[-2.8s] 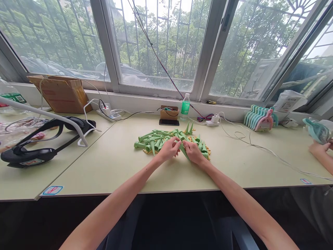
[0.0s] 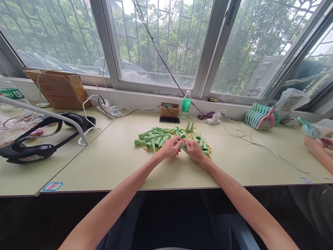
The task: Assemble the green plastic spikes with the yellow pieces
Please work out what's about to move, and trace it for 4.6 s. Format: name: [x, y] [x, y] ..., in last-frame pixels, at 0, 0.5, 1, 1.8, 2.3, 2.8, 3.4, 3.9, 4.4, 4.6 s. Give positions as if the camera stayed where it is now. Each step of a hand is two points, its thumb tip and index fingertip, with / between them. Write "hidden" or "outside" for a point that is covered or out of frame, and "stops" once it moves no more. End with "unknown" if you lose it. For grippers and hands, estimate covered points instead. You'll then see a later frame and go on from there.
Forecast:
left hand: [183, 141]/[182, 146] [185, 141]/[184, 146] [185, 141]/[185, 144] [186, 141]/[184, 143] [186, 140]/[184, 140] [186, 141]/[184, 139] [188, 143]/[185, 136] [188, 146]/[186, 140] [188, 147]/[188, 142] [187, 143]/[186, 142]

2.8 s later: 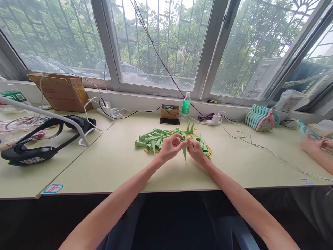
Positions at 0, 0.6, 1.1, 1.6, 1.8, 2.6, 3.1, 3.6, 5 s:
left hand: [187, 142]/[184, 140] [188, 145]/[185, 138] [188, 147]/[187, 141] [189, 149]/[188, 143] [187, 144]/[186, 144] [187, 140]/[182, 150] [188, 143]/[180, 150] stops

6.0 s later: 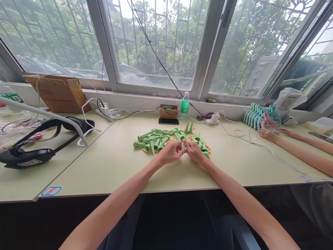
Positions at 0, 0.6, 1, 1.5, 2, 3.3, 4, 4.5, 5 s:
green plastic spike: [183, 146] [183, 145] [183, 145] [183, 145] [183, 145] [182, 142] [181, 140] stops
left hand: [186, 149]/[178, 152] [186, 150]/[179, 152] [186, 150]/[179, 153] [186, 149]/[179, 152] [186, 150]/[180, 152] [184, 149]/[181, 149] [183, 147]/[180, 146] [183, 147]/[181, 147] [182, 139]/[178, 143]

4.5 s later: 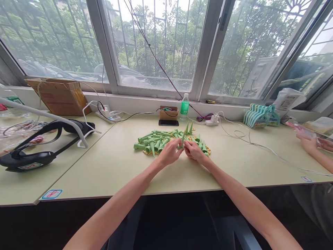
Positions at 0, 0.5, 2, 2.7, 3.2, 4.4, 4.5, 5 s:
green plastic spike: [182, 142] [184, 140] [183, 148] [182, 150] [182, 146] [185, 146] [185, 146] [182, 142]
left hand: [183, 149]/[182, 148] [182, 140]/[178, 145] [185, 142]/[181, 141] [184, 143]/[181, 142] [183, 145]/[183, 144] [185, 144]/[181, 148] [186, 145]/[181, 149] [183, 148]/[182, 148]

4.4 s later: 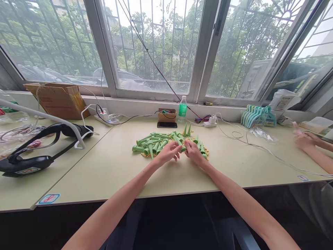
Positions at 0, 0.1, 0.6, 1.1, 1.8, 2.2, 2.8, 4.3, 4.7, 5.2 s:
left hand: [183, 146]/[179, 150] [184, 147]/[179, 151] [182, 150]/[180, 150] [181, 141]/[177, 149] [182, 143]/[179, 149] [183, 147]/[179, 145] [178, 139]/[177, 148] [179, 144]/[180, 148] [181, 145]/[182, 147] [182, 147]/[182, 146]

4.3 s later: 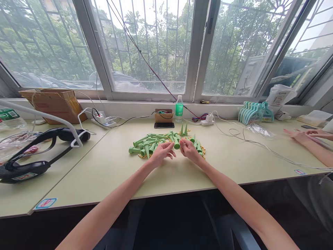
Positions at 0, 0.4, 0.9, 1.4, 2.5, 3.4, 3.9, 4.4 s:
green plastic spike: [177, 144] [177, 144] [178, 145] [179, 144] [177, 150] stops

